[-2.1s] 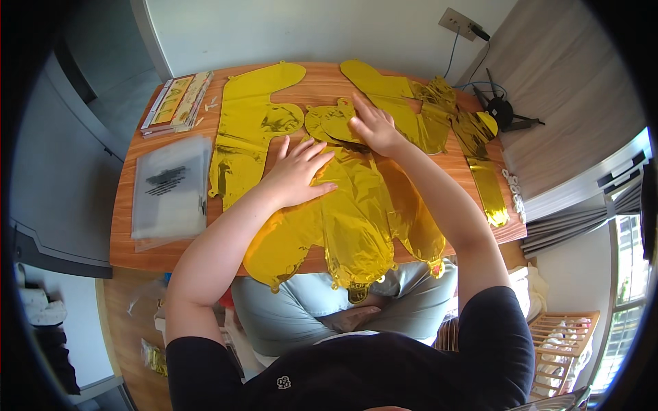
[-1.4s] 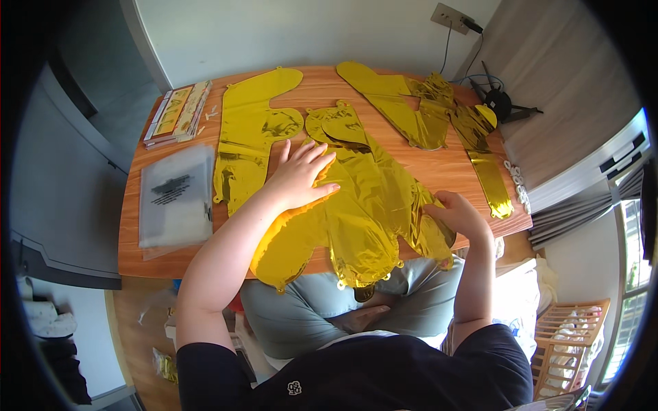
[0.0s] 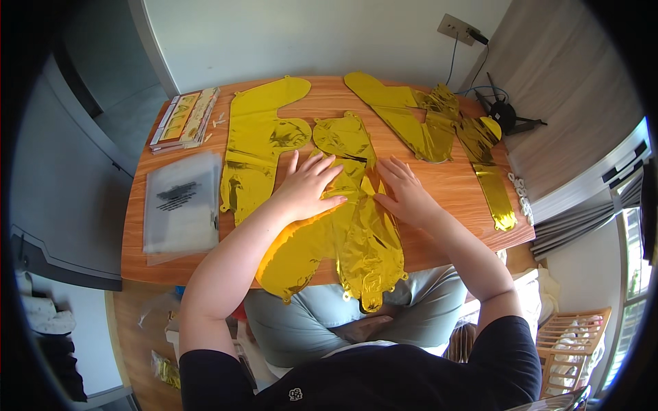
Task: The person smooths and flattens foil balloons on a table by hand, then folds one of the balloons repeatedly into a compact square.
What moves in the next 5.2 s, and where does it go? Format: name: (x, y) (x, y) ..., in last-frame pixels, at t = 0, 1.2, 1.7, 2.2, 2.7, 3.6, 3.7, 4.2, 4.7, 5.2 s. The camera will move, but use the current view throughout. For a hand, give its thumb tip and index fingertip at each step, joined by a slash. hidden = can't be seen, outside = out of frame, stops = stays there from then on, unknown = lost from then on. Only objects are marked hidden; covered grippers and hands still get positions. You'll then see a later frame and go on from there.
gold foil letter balloon: (350, 206) (346, 212) (345, 207) (338, 205) (336, 203) (336, 202) (339, 203) (344, 209) (345, 217) (343, 217)
left hand: (344, 201)/(338, 165) (338, 198)/(336, 163) (338, 168)/(345, 155) (352, 142)/(352, 137) (355, 143)/(359, 135) (356, 136)/(357, 121) (355, 147)/(356, 129) (363, 214)/(363, 165) (362, 215)/(362, 168) (354, 212)/(359, 167)
right hand: (380, 192)/(381, 163) (358, 205)/(369, 164) (354, 205)/(365, 164) (349, 204)/(361, 168) (348, 205)/(357, 168) (350, 204)/(362, 168) (353, 204)/(365, 169) unknown

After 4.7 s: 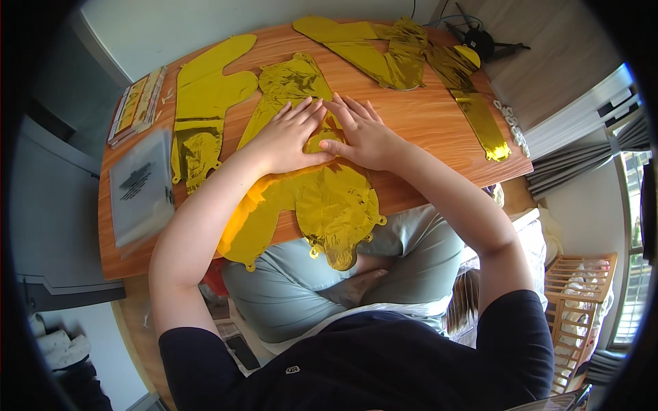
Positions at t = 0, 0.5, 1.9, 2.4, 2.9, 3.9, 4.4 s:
gold foil letter balloon: (308, 162) (307, 163) (290, 168) (291, 167) (294, 165) (293, 160) (291, 160)
left hand: (327, 158)/(320, 107) (319, 156)/(317, 107) (309, 219)/(287, 233) (305, 213)/(288, 200) (302, 207)/(291, 211) (300, 207)/(290, 181) (301, 205)/(282, 171)

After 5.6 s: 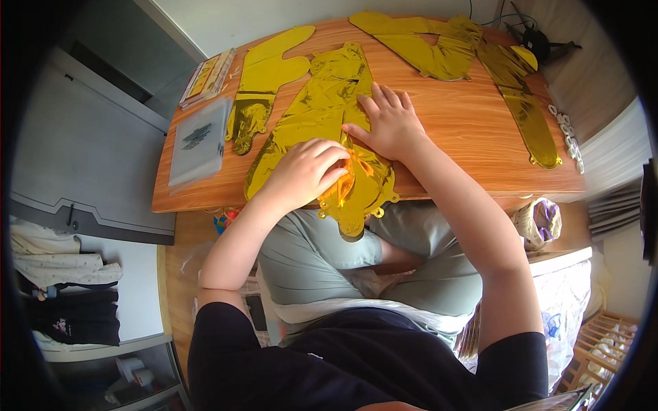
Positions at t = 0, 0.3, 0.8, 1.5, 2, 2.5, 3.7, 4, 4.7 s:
gold foil letter balloon: (329, 134) (330, 133) (332, 138) (331, 139) (329, 135) (328, 138) (351, 134) (356, 132) (358, 131)
left hand: (343, 172)/(342, 154) (337, 179)/(341, 153) (334, 193)/(339, 128) (331, 207)/(344, 129) (250, 179)/(236, 205) (258, 199)/(265, 212) (331, 121)/(331, 99) (340, 136)/(341, 94) (346, 139)/(348, 103)
right hand: (346, 127)/(364, 93) (346, 128)/(365, 93) (343, 139)/(364, 93) (345, 143)/(364, 93) (343, 144)/(365, 93) (344, 144)/(367, 94) (366, 124)/(365, 95) (379, 118)/(372, 96) (371, 134)/(375, 101)

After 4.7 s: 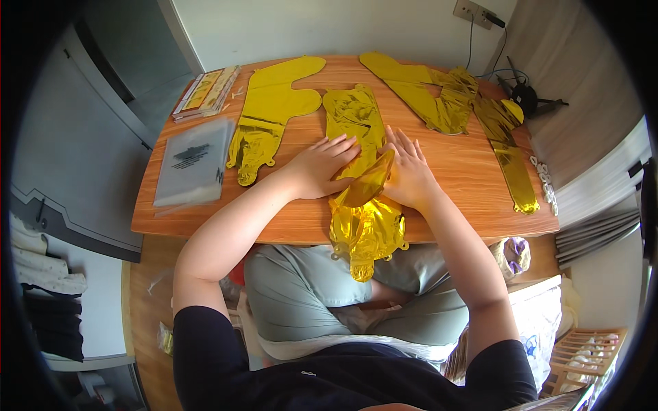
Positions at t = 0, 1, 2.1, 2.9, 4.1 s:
left hand: (351, 181)/(354, 146) (361, 180)/(362, 143) (356, 184)/(368, 148) (333, 134)/(333, 102) (321, 145)/(329, 128)
right hand: (374, 178)/(380, 147) (381, 181)/(378, 149) (359, 216)/(338, 206) (348, 224)/(334, 211) (341, 229)/(331, 214)

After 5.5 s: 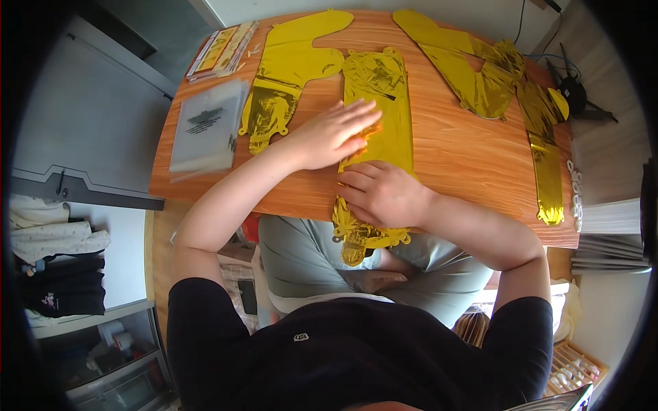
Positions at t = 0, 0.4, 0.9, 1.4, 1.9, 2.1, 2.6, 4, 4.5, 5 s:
left hand: (363, 142)/(374, 108) (364, 159)/(376, 118) (370, 165)/(378, 119) stops
right hand: (355, 207)/(343, 190) (358, 209)/(343, 193) (371, 213)/(359, 201) (411, 159)/(408, 143) (417, 167)/(420, 146) (415, 182)/(424, 165) (414, 191)/(419, 160) (387, 208)/(388, 190) (391, 216)/(398, 177) (386, 225)/(398, 167)

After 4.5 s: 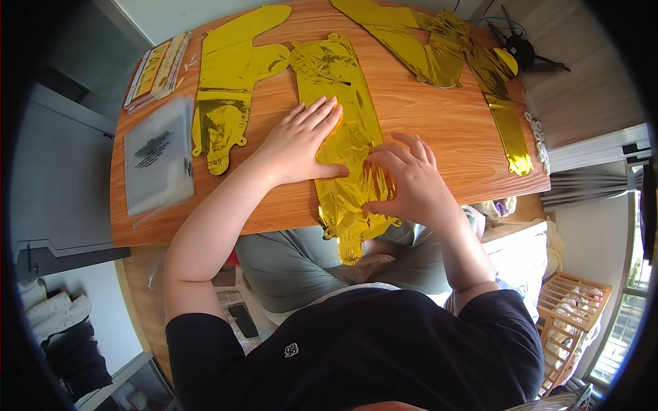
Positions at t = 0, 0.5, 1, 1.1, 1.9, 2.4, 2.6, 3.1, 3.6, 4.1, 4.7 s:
gold foil letter balloon: (345, 142) (345, 145) (346, 144) (346, 145) (347, 148) (352, 158) (354, 158) (355, 171) stops
left hand: (341, 174)/(336, 105) (342, 173)/(336, 105) (343, 173)/(334, 105) (343, 173)/(335, 104) (342, 180)/(339, 111) (344, 186)/(344, 116) (348, 182)/(342, 106) (325, 241)/(363, 194) (336, 223)/(357, 202) (338, 224)/(358, 205) (334, 228)/(357, 206)
right hand: (372, 204)/(372, 163) (370, 213)/(370, 153) (396, 158)/(381, 145) (393, 161)/(379, 147) (390, 211)/(383, 188) (390, 215)/(366, 194) (389, 215)/(367, 194) (398, 227)/(377, 208) (396, 231)/(375, 213) (398, 222)/(386, 208) (394, 230)/(380, 216)

